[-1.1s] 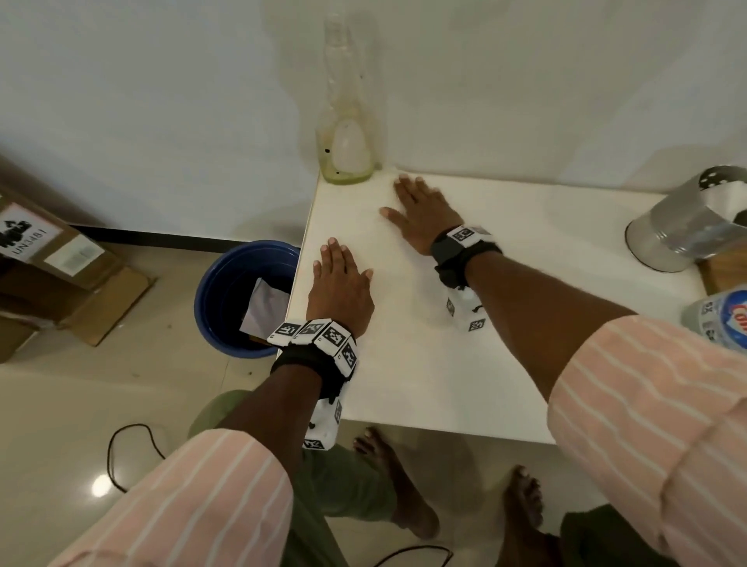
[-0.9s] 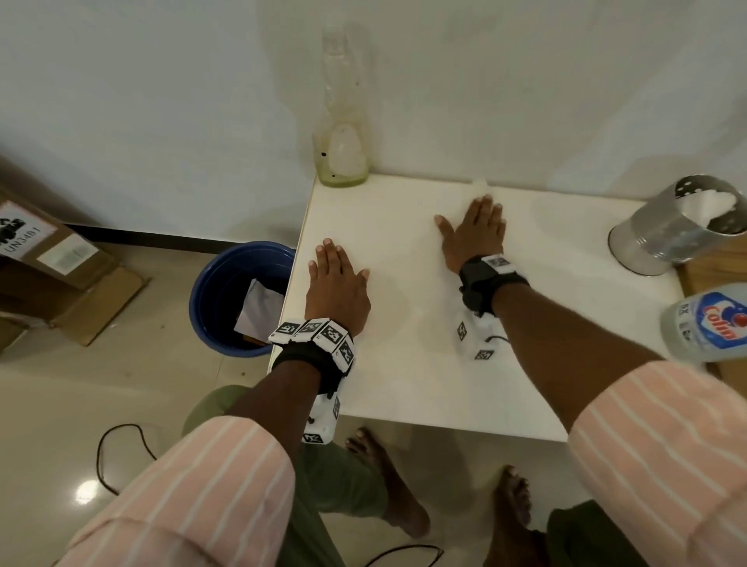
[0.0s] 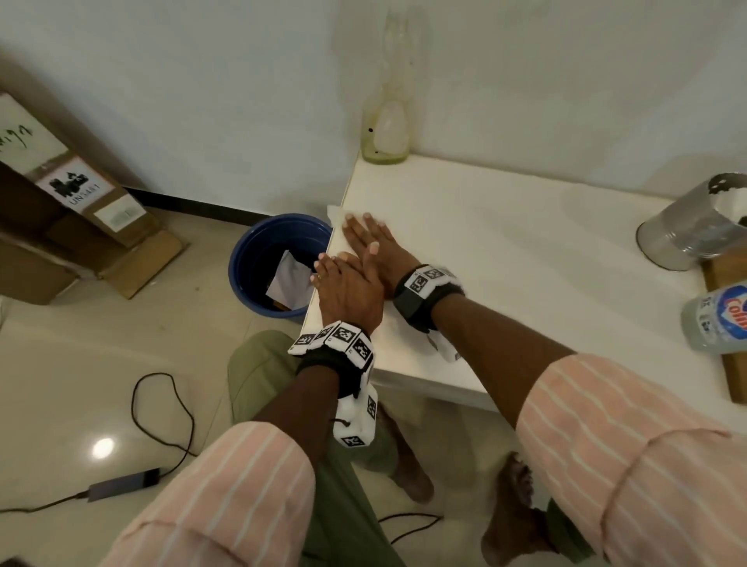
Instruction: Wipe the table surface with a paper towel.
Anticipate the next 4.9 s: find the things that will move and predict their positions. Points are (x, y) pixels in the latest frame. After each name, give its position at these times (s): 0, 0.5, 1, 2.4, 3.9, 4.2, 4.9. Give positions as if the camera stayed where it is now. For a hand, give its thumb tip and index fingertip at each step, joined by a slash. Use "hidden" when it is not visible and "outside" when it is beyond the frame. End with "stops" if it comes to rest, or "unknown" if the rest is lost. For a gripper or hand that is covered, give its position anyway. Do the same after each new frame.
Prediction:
white paper towel: (338, 220) hidden hidden (388, 319) (345, 265) (293, 225) hidden
left hand: (359, 260)/(333, 259) (352, 262)/(316, 275) (331, 277)/(317, 301) (403, 327)/(360, 311) (342, 308)/(316, 300) (319, 288)/(313, 278) (342, 309)/(322, 222)
right hand: (346, 260)/(349, 225) (362, 290)/(393, 251) (395, 307)/(413, 271) (387, 396)/(395, 345) (349, 275)/(348, 259) (296, 231)/(300, 233) (348, 141)/(368, 134)

